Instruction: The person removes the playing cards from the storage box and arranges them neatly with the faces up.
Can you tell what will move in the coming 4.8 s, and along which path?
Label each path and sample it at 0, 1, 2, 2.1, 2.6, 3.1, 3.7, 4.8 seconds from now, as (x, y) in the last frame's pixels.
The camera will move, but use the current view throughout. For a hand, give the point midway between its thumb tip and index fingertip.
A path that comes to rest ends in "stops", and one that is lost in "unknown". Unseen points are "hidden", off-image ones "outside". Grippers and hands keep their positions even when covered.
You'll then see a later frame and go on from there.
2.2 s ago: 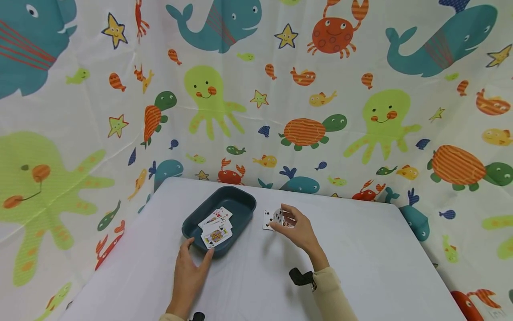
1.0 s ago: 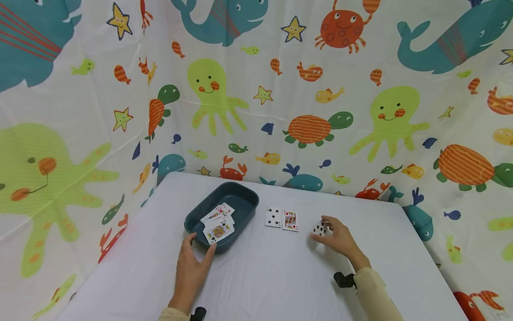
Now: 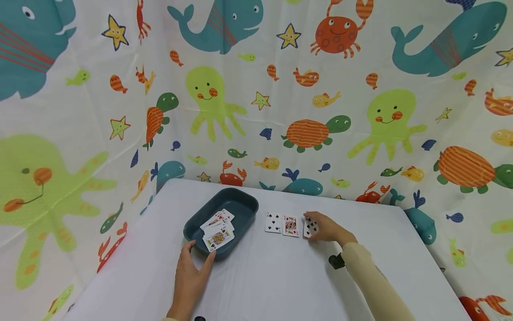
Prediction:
left hand: (197, 249) (197, 254) (197, 254) (197, 254) (197, 254) (196, 254) (197, 254) (198, 259)
right hand: (301, 228) (299, 226) (264, 210) (262, 209) (250, 208) (237, 210) (218, 217) (212, 242)

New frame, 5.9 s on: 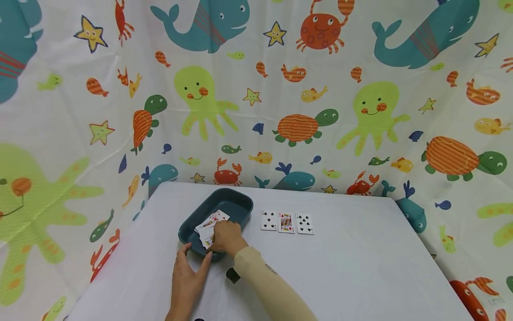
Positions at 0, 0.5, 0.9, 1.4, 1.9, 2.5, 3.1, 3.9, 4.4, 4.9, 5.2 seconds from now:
king of spades playing card: (209, 239) (209, 237) (209, 229) (211, 222) (220, 215) (240, 211) (262, 215) (287, 219) (304, 222) (318, 223) (321, 225)
right hand: (208, 243) (207, 241) (205, 232) (204, 223) (214, 215) (234, 211) (255, 214) (283, 219) (301, 223) (314, 224) (316, 226)

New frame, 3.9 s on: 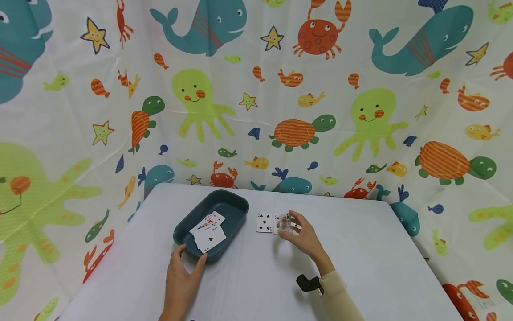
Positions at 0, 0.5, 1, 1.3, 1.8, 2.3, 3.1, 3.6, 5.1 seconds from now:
king of spades playing card: (284, 223) (301, 226) (315, 227) (317, 229) stops
right hand: (280, 223) (297, 227) (310, 228) (312, 229) (313, 229) (311, 230) (313, 231) (315, 226) (297, 219)

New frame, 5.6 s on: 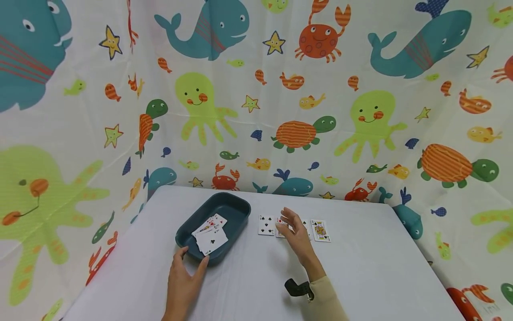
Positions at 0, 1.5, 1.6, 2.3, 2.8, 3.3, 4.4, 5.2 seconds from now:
ace of clubs playing card: (212, 241) (212, 241) (212, 241) (212, 241) (212, 241) (207, 241) (207, 238) (218, 221)
right hand: (276, 217) (219, 220) (217, 221) (206, 227) (203, 236) (204, 241) (205, 241) (211, 221)

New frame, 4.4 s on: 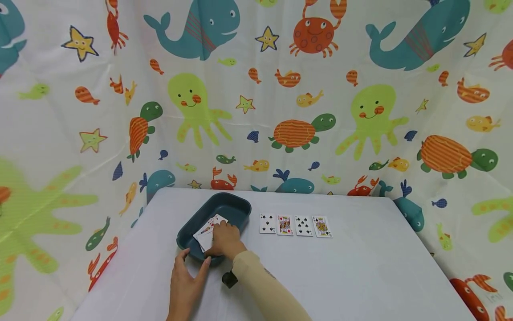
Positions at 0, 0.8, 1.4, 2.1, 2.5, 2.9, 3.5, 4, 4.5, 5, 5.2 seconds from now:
ace of clubs playing card: (208, 240) (218, 224) (235, 224) (258, 232) (264, 242) (265, 249) (269, 256) (270, 256) (270, 257) stops
right hand: (206, 243) (211, 223) (228, 223) (250, 233) (258, 243) (262, 251) (262, 258) (263, 259) (264, 259) (263, 242) (264, 237)

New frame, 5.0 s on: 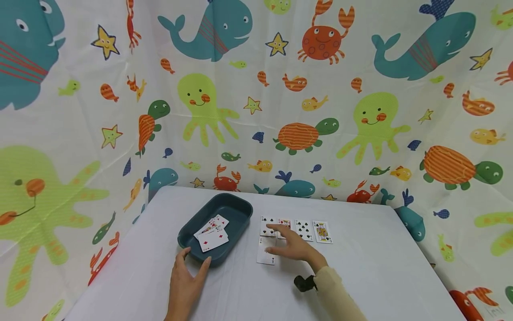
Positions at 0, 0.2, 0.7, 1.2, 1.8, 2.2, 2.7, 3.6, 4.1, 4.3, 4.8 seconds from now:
right hand: (262, 239) (263, 233) (257, 226) (246, 220) (220, 222) (207, 230) (201, 237) (205, 242) stops

